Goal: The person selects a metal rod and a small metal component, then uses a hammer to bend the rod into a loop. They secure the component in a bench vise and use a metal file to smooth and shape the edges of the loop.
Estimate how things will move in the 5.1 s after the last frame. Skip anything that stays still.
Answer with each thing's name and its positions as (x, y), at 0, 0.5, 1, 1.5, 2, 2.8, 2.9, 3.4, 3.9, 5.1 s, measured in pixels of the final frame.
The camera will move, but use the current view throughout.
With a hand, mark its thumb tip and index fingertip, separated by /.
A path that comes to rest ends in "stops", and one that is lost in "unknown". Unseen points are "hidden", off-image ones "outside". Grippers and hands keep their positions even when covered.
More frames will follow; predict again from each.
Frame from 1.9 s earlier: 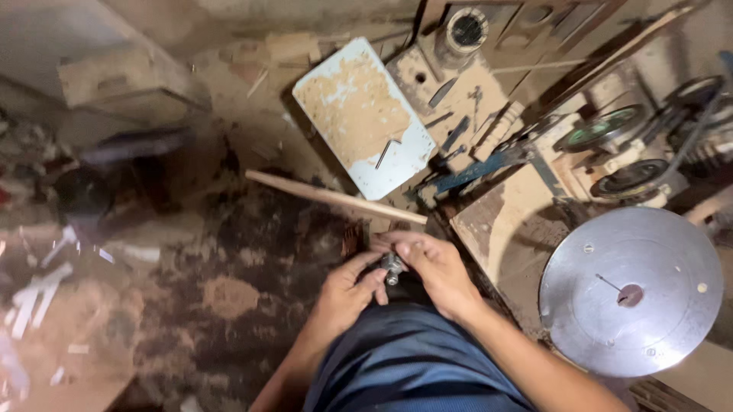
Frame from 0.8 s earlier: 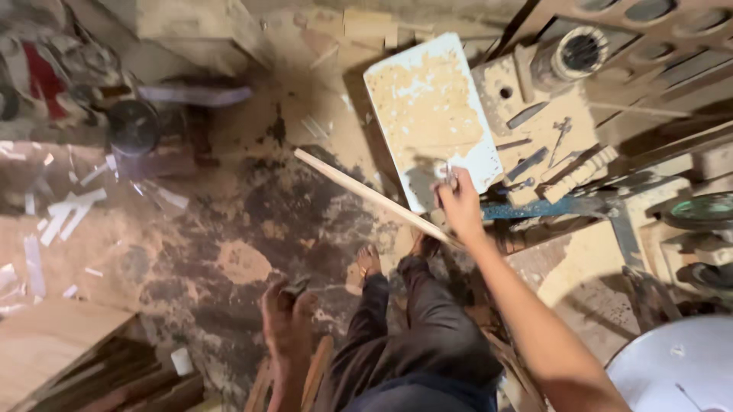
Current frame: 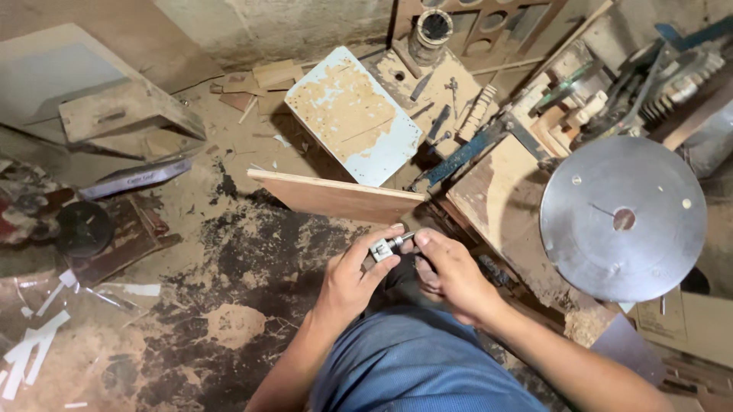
small metal clamp with dark stem: (383, 248) (378, 225) (374, 207) (455, 203) (372, 171) (357, 159) stops
L-shaped hex key: (407, 237) (424, 355) (548, 256) (615, 201) stops
bundle of thin dark metal rods: (434, 26) (434, 26) (434, 26) (434, 26) (434, 26) (438, 22) (429, 20) (436, 22) outside (577, 220)
left hand: (401, 267)/(395, 231) (440, 362)/(448, 314) (387, 213)/(391, 222) (452, 202)/(456, 220) (381, 167)/(377, 168) (440, 13)/(430, 6) (444, 22)/(438, 10) (445, 37)/(429, 15) (452, 7)/outside (630, 227)/(623, 221)
right hand: (423, 240)/(408, 258) (461, 354)/(439, 362) (502, 223)/(506, 231) (507, 180)/(500, 168) (428, 42)/(449, 20) (428, 45)/(442, 10) (431, 39)/(437, 9) (425, 29)/(430, 16) outside (539, 227)/(553, 221)

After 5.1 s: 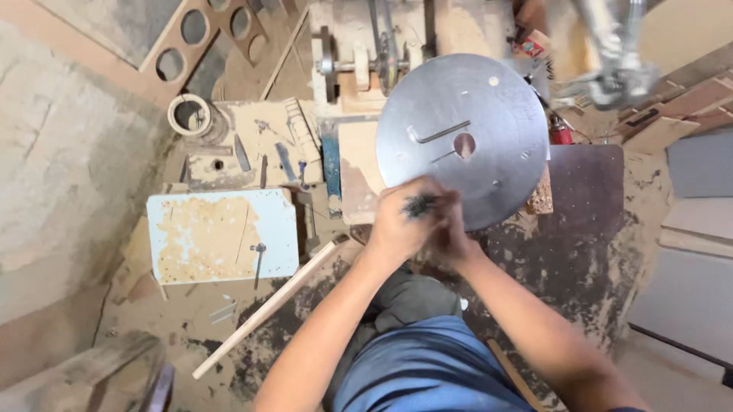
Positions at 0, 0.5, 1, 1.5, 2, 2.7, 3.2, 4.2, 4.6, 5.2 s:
small metal clamp with dark stem: (259, 257) (259, 257) (259, 257) (259, 257) (259, 257) (259, 257) (261, 253) (264, 245) (266, 222) (202, 261)
bundle of thin dark metal rods: (419, 206) (461, 200) (483, 225) (462, 232) (475, 181) (382, 205) (215, 180) (183, 116) (159, 108) (104, 91)
left hand: (448, 205)/(440, 202) (495, 193)/(491, 184) (436, 227)/(446, 223) (475, 250)/(458, 227) (517, 190)/(501, 177) (401, 191)/(412, 213) (226, 223)/(173, 242) (267, 247)/(263, 252) (271, 223)/(271, 221) (207, 257)/(221, 244)
right hand: (408, 219)/(413, 201) (454, 207)/(463, 188) (472, 262)/(476, 277) (469, 262)/(467, 274) (462, 188)/(465, 170) (405, 239)/(407, 215) (217, 205)/(218, 199) (177, 105)/(170, 94) (177, 118)/(176, 111) (73, 39)/(93, 47)

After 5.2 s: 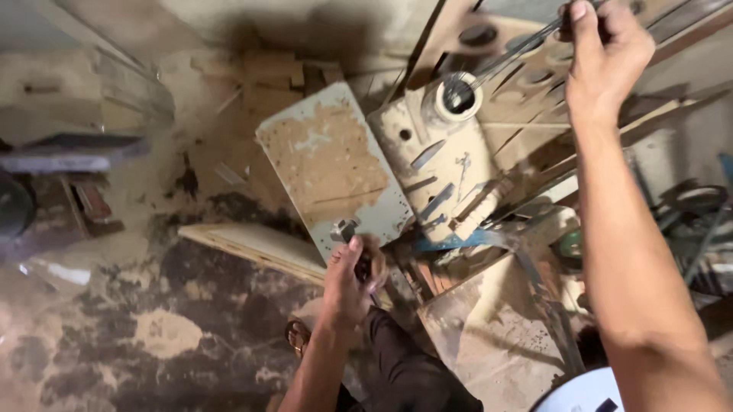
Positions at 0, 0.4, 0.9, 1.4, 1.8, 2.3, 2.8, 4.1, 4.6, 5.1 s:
small metal clamp with dark stem: (347, 233) (418, 335) outside outside outside hidden hidden hidden hidden hidden
bundle of thin dark metal rods: (515, 51) (527, 348) outside hidden hidden hidden hidden hidden hidden hidden
left hand: (356, 239)/(376, 247) (453, 378)/(493, 334) outside outside outside outside unknown
right hand: (583, 4)/(571, 23) (656, 297)/(603, 265) unknown

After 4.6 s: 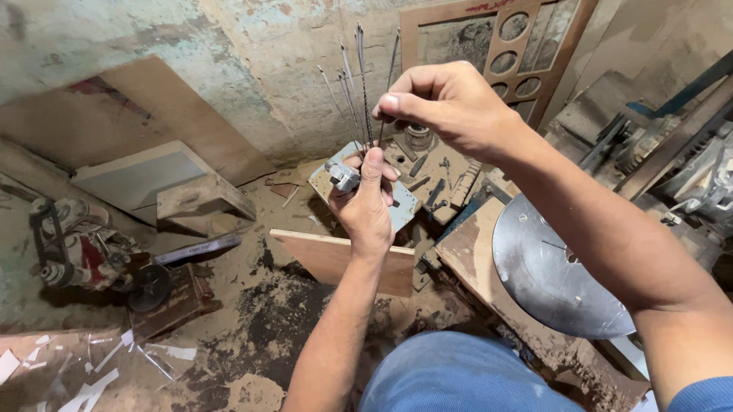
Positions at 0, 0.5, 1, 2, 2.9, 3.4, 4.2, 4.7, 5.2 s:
small metal clamp with dark stem: (342, 177) (337, 172) (290, 137) (332, 203) (348, 198) (359, 188) (439, 240) (442, 240) (461, 299)
bundle of thin dark metal rods: (356, 101) (347, 94) (327, 47) (430, 100) (421, 121) stops
single thin metal rod: (389, 80) (374, 73) (347, 131) (323, 180) (385, 158) (389, 177) (469, 196) (469, 207) (522, 255)
left hand: (373, 154)/(377, 155) (363, 143)/(373, 153) (320, 106)/(329, 104) (344, 192)/(347, 189) (364, 190)/(371, 191) (387, 188)/(393, 188) (474, 243)/(475, 245) (473, 252)/(471, 259) (455, 312)/(456, 324)
right hand: (390, 103)/(382, 111) (373, 102)/(369, 111) (335, 61)/(334, 65) (425, 104)/(431, 106) (378, 167)/(374, 174) (391, 219)/(385, 207) (467, 278)/(452, 272) (473, 288)/(468, 283) (499, 282)/(496, 276)

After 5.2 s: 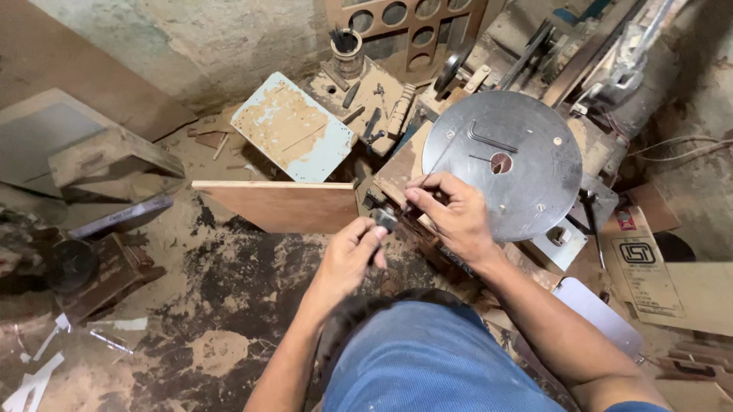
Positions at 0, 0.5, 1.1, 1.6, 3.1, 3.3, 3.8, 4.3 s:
small metal clamp with dark stem: (384, 219) (398, 222) (405, 220) (398, 227) (399, 227) (399, 250) (396, 225) (373, 227)
L-shaped hex key: (493, 141) (493, 141) (493, 141) (493, 141) (493, 141) (493, 141) (493, 141) (478, 121)
single thin metal rod: (434, 164) (446, 161) (442, 167) (436, 170) (413, 179) (411, 193) (411, 177) (371, 183)
left hand: (378, 233)/(380, 245) (393, 234)/(402, 234) (394, 226)/(413, 227) (381, 224)/(409, 239) (386, 237)/(405, 246) (382, 251)/(404, 267) (381, 233)/(401, 245) (359, 238)/(385, 246)
right hand: (414, 194)/(411, 189) (415, 196)/(413, 192) (422, 198)/(423, 186) (414, 203)/(413, 200) (442, 208)/(410, 203) (416, 261)/(416, 240) (425, 197)/(416, 213) (477, 130)/(473, 117)

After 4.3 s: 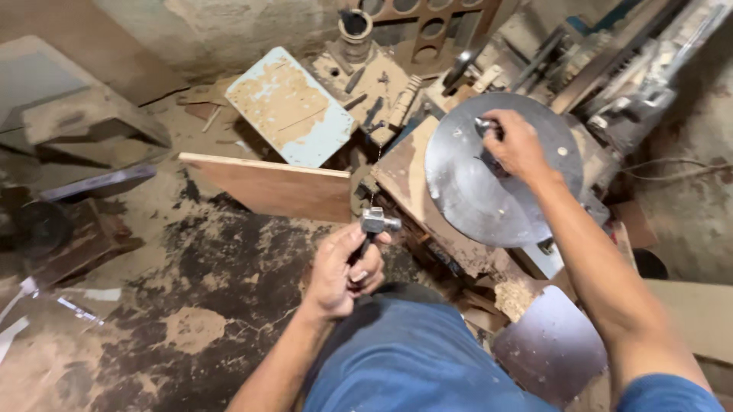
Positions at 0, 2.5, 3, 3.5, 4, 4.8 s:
small metal clamp with dark stem: (373, 223) (181, 173) (154, 295) outside outside outside
L-shaped hex key: (486, 124) hidden (254, 115) hidden hidden hidden
single thin metal rod: (376, 177) hidden hidden hidden outside outside
left hand: (357, 233)/(384, 244) (170, 177)/(168, 181) (150, 290)/(148, 287) outside outside outside
right hand: (485, 134)/(482, 120) (289, 129)/(297, 140) (254, 134)/(257, 136) outside outside outside

